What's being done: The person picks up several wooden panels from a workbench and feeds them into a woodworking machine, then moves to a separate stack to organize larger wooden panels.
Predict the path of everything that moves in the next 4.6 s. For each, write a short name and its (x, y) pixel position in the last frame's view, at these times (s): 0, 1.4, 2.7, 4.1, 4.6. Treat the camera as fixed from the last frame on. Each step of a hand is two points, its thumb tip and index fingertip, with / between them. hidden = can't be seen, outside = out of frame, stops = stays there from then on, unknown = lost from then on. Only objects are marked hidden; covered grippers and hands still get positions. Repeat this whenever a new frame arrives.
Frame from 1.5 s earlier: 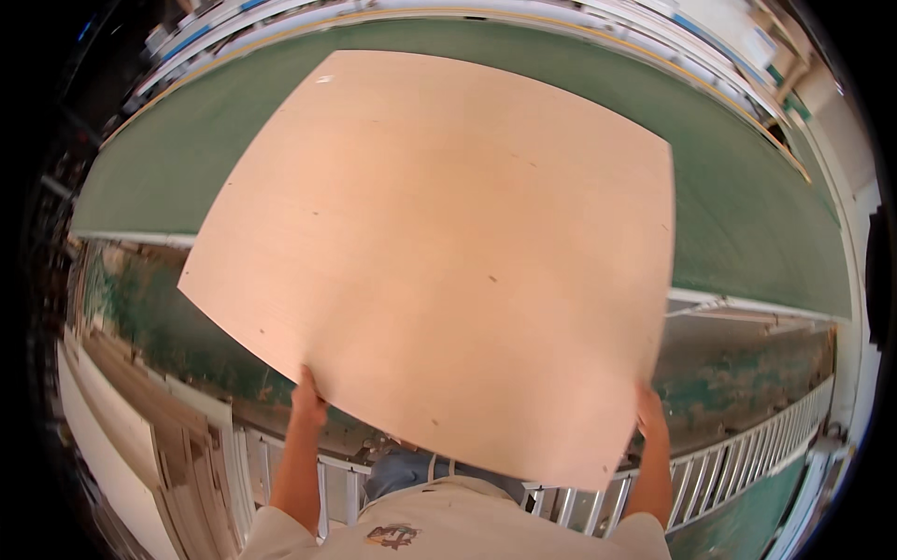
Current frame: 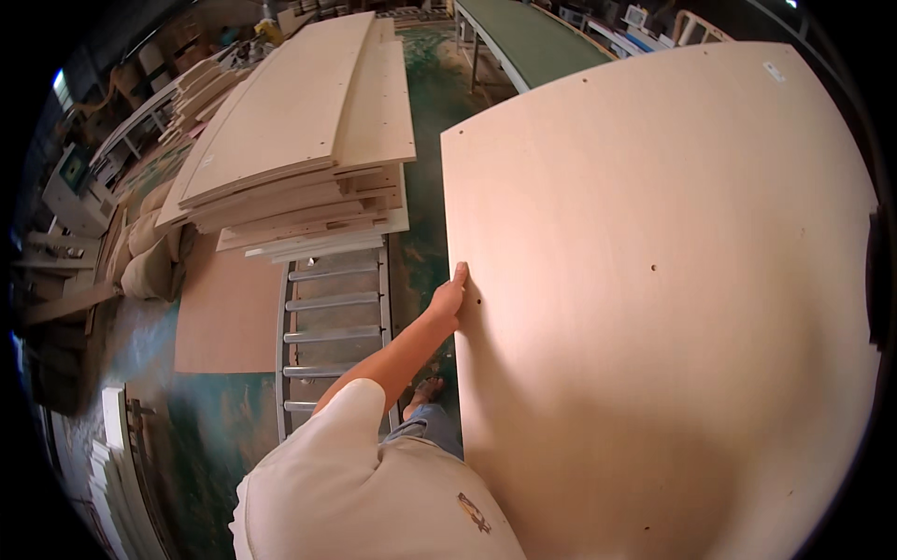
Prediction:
large wide plywood panel: (659, 280) (362, 257) (281, 165) (236, 130) (242, 129)
left hand: (464, 263)/(465, 286) (249, 416)/(266, 417) (254, 429)/(256, 411) (241, 192)/(224, 220) (242, 169)/(228, 193)
right hand: (738, 482)/(723, 482) (697, 275)/(694, 285) (428, 284)/(421, 284) (381, 180)/(376, 154) unknown

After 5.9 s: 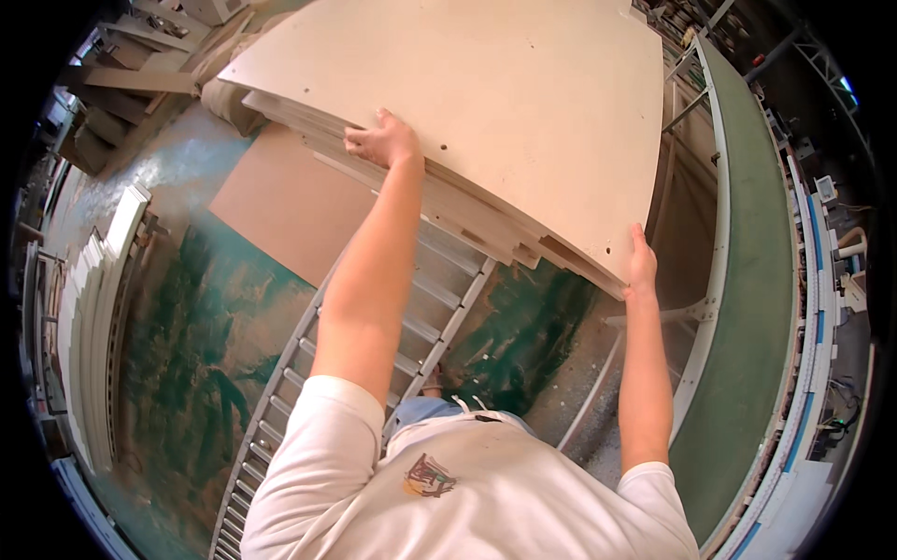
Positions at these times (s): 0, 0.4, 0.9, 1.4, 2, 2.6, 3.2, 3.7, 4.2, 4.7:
large wide plywood panel: (484, 77) (504, 52) (535, 69) (536, 76) (487, 59) (528, 70) (525, 74) (497, 52) (546, 14) (546, 14)
left hand: (378, 111)/(346, 133) (360, 115)/(337, 130) (359, 118)/(354, 133) (357, 113)/(344, 132) (422, 174)/(411, 175) (461, 200)/(442, 199) (444, 221)/(417, 228) (500, 144)/(467, 151) (684, 115)/(681, 117) (620, 150)/(610, 155)
right hand: (638, 224)/(621, 224) (628, 219)/(612, 231) (622, 228)/(605, 246) (619, 233)/(601, 246) (659, 276)/(651, 277) (649, 104)/(642, 109) (648, 104)/(639, 107) (679, 139)/(668, 149) (705, 176)/(705, 176) (718, 141)/(717, 144)

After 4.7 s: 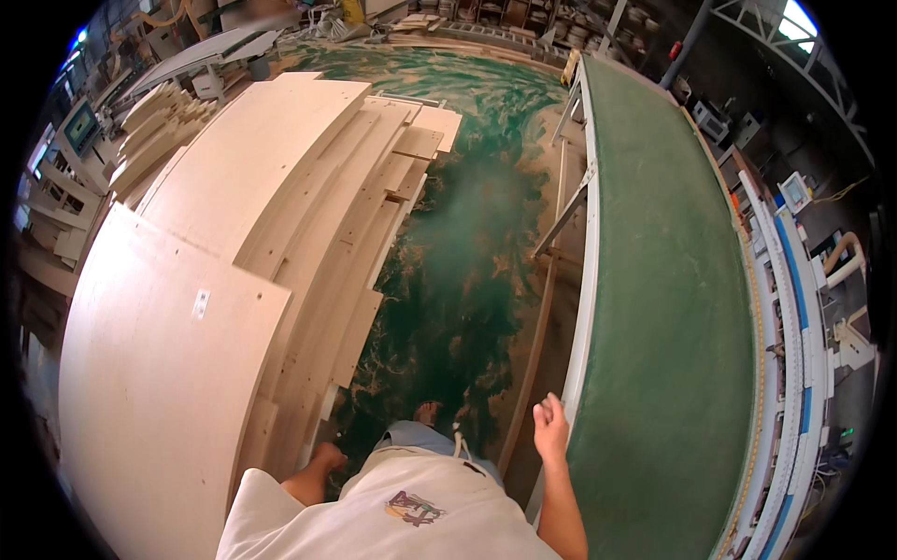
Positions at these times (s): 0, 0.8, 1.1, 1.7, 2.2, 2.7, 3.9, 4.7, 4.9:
smaller rectangular plywood panel: (436, 126) (436, 126) (436, 126) (436, 126) (436, 126) (436, 126) (391, 110) (386, 64) (377, 57)
left hand: (353, 451)/(343, 458) (430, 273)/(420, 274) (446, 259)/(439, 270) (457, 166)/(458, 173) (466, 146)/(470, 152) (460, 132)/(464, 137) (435, 128)/(439, 135) (447, 64)/(452, 72) (448, 61)/(450, 72)
right hand: (539, 408)/(543, 404) (548, 229)/(547, 230) (529, 180)/(527, 184) (493, 119)/(492, 123) (471, 100)/(475, 104) (467, 98)/(468, 98) (413, 95)/(420, 103) (413, 63)/(411, 73) (399, 48)/(395, 57)

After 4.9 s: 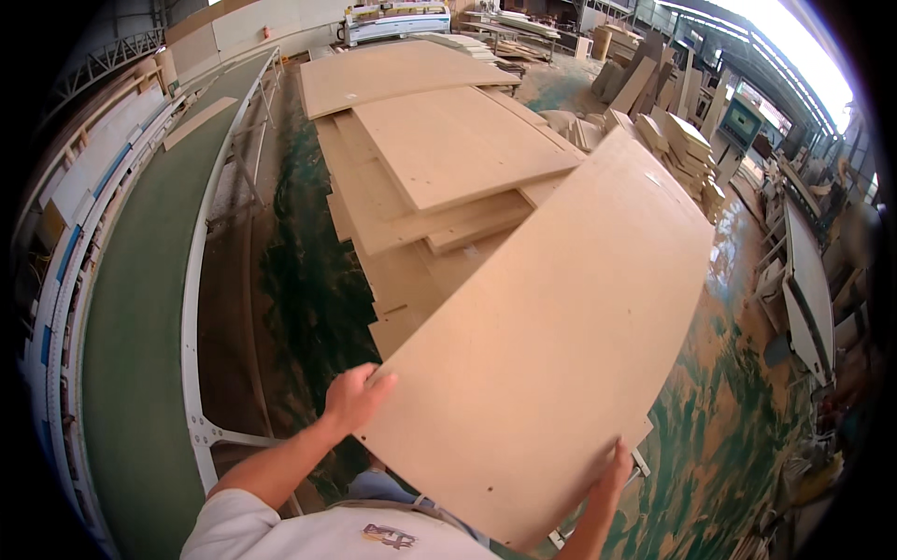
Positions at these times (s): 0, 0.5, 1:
smaller rectangular plywood panel: (561, 333) (421, 203) (409, 145)
left hand: (390, 380)/(381, 382) (302, 182)/(289, 179) (320, 162)/(317, 168)
right hand: (619, 441)/(611, 435) (473, 244)/(480, 251) (429, 158)/(457, 154)

